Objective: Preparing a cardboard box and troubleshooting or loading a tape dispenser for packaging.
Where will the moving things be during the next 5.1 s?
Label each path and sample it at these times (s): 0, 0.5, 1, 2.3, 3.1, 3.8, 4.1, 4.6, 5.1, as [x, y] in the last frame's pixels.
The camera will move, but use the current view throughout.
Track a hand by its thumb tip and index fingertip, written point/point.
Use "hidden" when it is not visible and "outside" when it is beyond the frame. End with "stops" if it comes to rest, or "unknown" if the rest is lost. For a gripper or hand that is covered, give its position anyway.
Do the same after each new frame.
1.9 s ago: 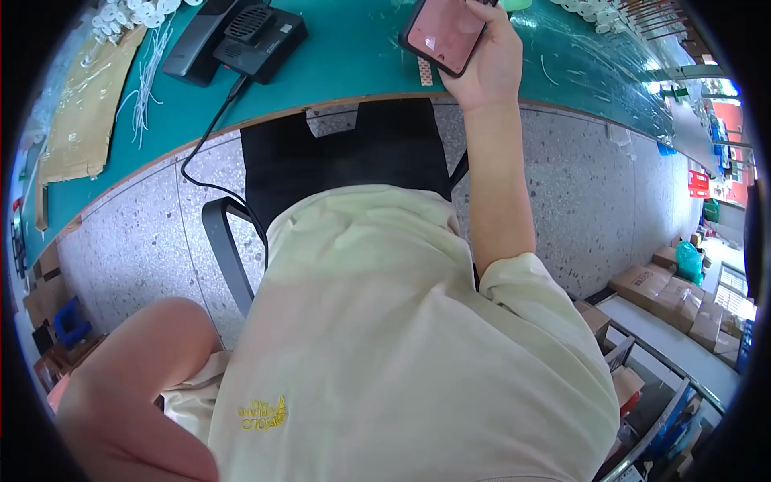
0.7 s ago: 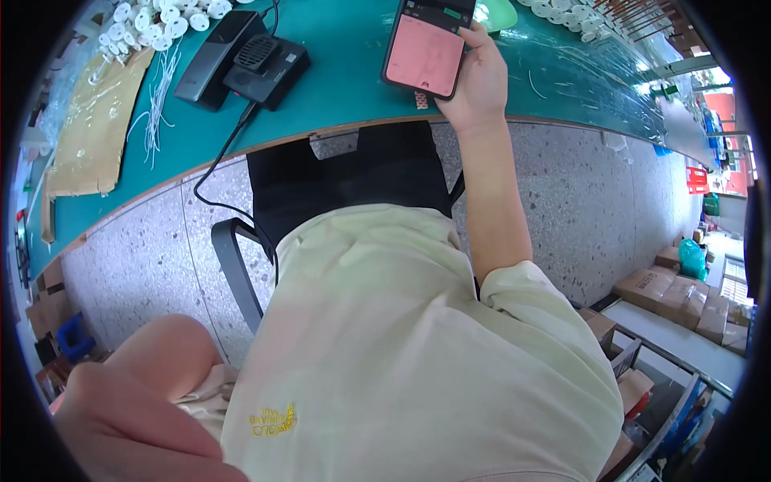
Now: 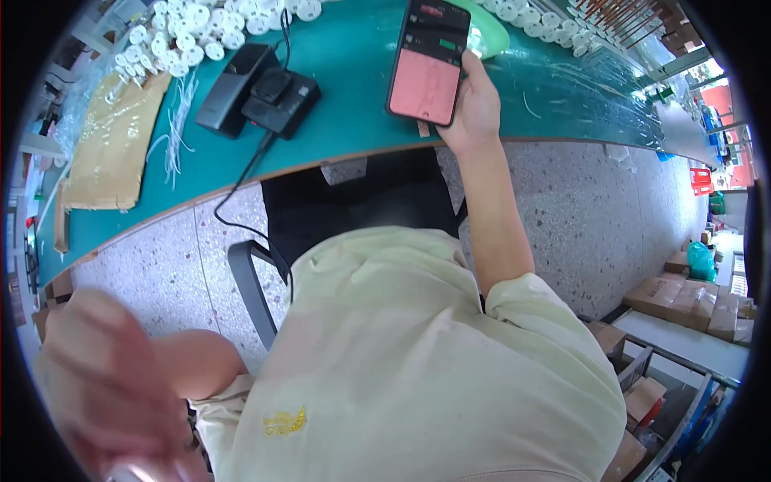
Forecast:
black smartphone: [429, 61] [437, 63] [547, 94] [548, 80] [548, 80] [548, 80] [548, 80] [548, 80] hidden
black power bank and fan unit with cables: [259, 94] [259, 94] [275, 83] [265, 89] [272, 102] [273, 107] [283, 113] [134, 139] [33, 321]
left hand: [214, 438]/[176, 433] [211, 116]/[204, 89] [297, 94]/[267, 46] [293, 121]/[276, 66] [289, 141]/[284, 76] [235, 140]/[228, 100] [259, 127]/[255, 95] [129, 166]/[155, 151] [40, 318]/[48, 299]
right hand: [462, 55]/[437, 36] [473, 60]/[451, 43] [567, 78]/[556, 87] [457, 87]/[460, 73] [448, 98]/[463, 75] [274, 157]/[325, 94] [279, 182]/[312, 113] [112, 195]/[108, 100] unknown

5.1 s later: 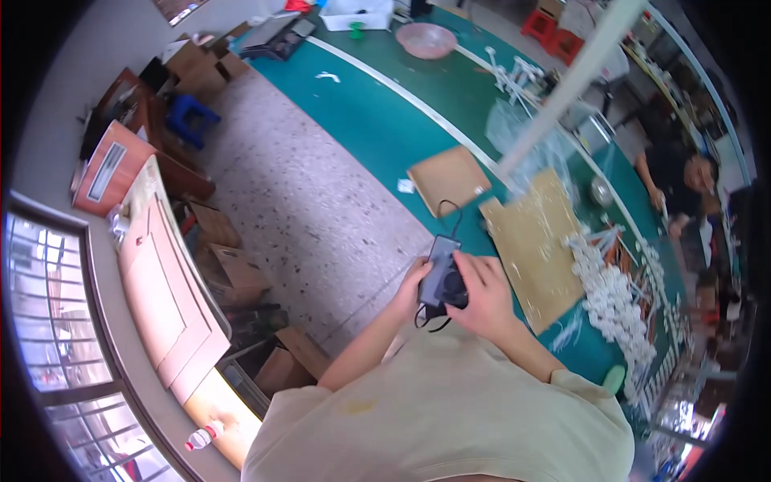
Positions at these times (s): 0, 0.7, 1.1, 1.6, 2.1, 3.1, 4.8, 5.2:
black power bank and fan unit with cables: [442, 277] [200, 161] [181, 92] [166, 63] [159, 53] outside outside outside
left hand: [432, 269]/[441, 260] [190, 167]/[201, 157] [176, 99]/[187, 95] [162, 64]/[171, 65] [153, 54]/[162, 52] outside outside outside
right hand: [457, 301]/[461, 256] [195, 140]/[196, 110] [178, 85]/[186, 74] [166, 57]/[170, 54] [196, 54]/[202, 57] [228, 8]/[229, 10] outside/[390, 3] outside

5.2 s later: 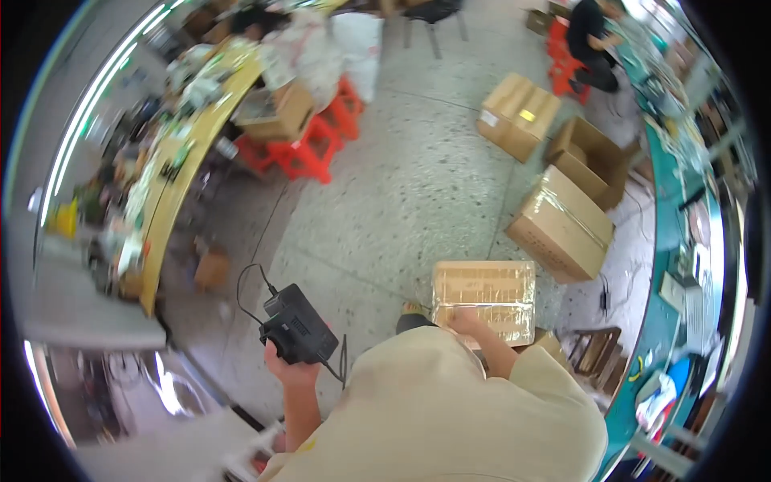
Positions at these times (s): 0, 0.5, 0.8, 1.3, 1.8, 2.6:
black power bank and fan unit with cables: [299, 325] [447, 80] [476, 27] outside outside outside
left hand: [264, 338]/[289, 308] [440, 70]/[449, 77] [476, 21]/[483, 27] outside outside outside
right hand: [446, 327]/[453, 323] [444, 77]/[459, 78] [474, 22]/[489, 24] outside outside outside

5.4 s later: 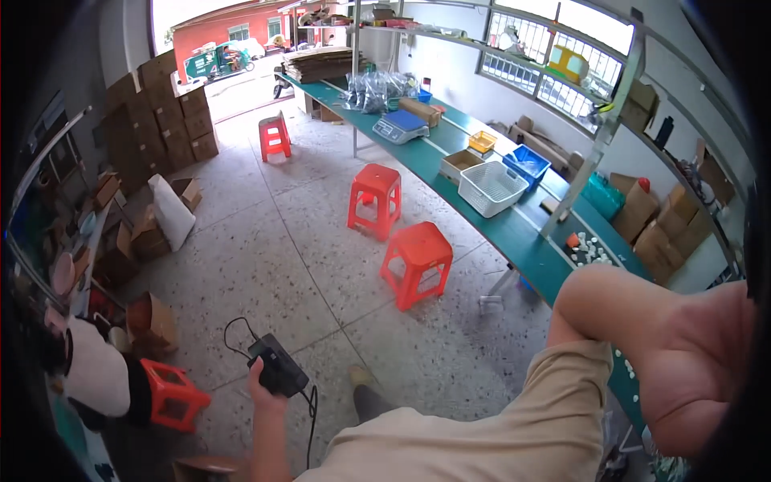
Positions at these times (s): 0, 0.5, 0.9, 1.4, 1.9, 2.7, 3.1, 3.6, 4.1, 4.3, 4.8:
black power bank and fan unit with cables: [278, 366] [237, 233] [238, 160] [252, 119] [279, 97] [298, 80] [292, 85] [281, 85] [277, 87] [274, 86] [261, 90]
large cardboard box: [323, 52] [323, 52] [323, 52] [323, 52] [323, 52] [323, 52] [323, 52] [314, 55] [312, 68] [312, 68] [315, 74]
left hand: [258, 359]/[269, 348] [224, 226]/[233, 225] [232, 155]/[238, 157] [247, 114]/[252, 117] [280, 94]/[282, 96] [299, 79]/[298, 81] [294, 83]/[292, 86] [283, 82]/[281, 87] [278, 85]/[278, 88] [275, 84]/[275, 86] [262, 88]/[263, 90]
right hand: [699, 395]/[720, 347] [306, 85]/[307, 73] [315, 228]/[324, 238] [286, 144]/[291, 148] [274, 97]/[286, 97] [314, 86]/[315, 88] [313, 53]/[313, 55] [315, 52]/[318, 55] [326, 57]/[327, 60] [326, 56]/[328, 57] [328, 62]/[331, 62]

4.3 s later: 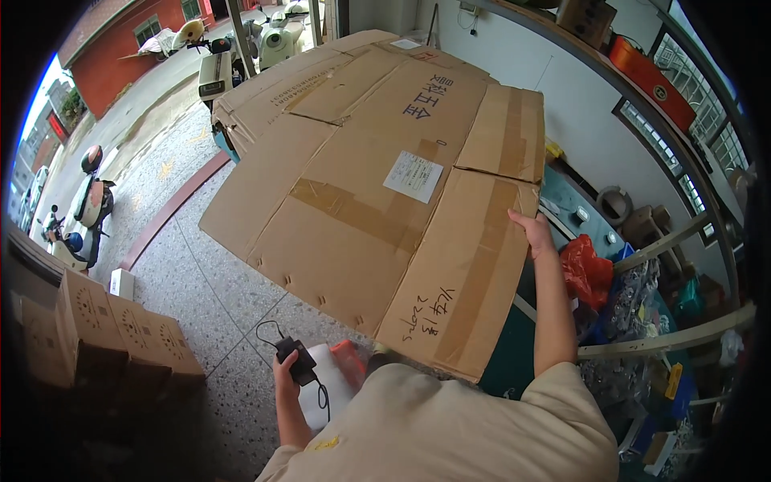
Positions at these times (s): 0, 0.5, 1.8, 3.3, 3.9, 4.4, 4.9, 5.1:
black power bank and fan unit with cables: [296, 361] [334, 480] [417, 426] hidden hidden hidden hidden [486, 358]
large cardboard box: [392, 199] [486, 328] outside outside hidden outside outside [494, 480]
left hand: [296, 354]/[292, 346] [322, 470]/[326, 463] [429, 422]/[404, 405] outside unknown
right hand: [513, 214]/[510, 209] [586, 345]/[586, 335] outside unknown

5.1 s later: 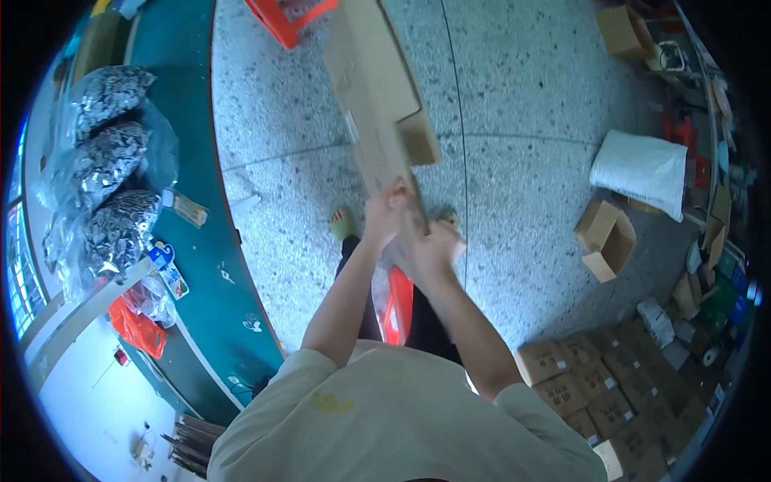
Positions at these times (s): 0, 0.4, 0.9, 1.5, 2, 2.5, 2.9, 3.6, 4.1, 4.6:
large cardboard box: [382, 120] [358, 169] [359, 191] [390, 169] [384, 161] [370, 161] [365, 146] [363, 150] [375, 141] [361, 160]
left hand: [407, 194]/[397, 178] [359, 212]/[357, 216] [316, 221]/[312, 226] [290, 187]/[283, 175] [321, 202]/[305, 183] [301, 205]/[299, 199] [323, 192]/[315, 184] [343, 173]/[320, 169] [373, 177]/[347, 157] [343, 186]/[314, 198]
right hand: [406, 228]/[422, 229] [365, 252]/[375, 247] [397, 160]/[412, 174] [514, 201]/[522, 199] [410, 213]/[417, 192] [377, 176]/[379, 161] [370, 163]/[368, 145] [374, 150]/[359, 124] [456, 117]/[463, 98] [403, 145]/[410, 124]

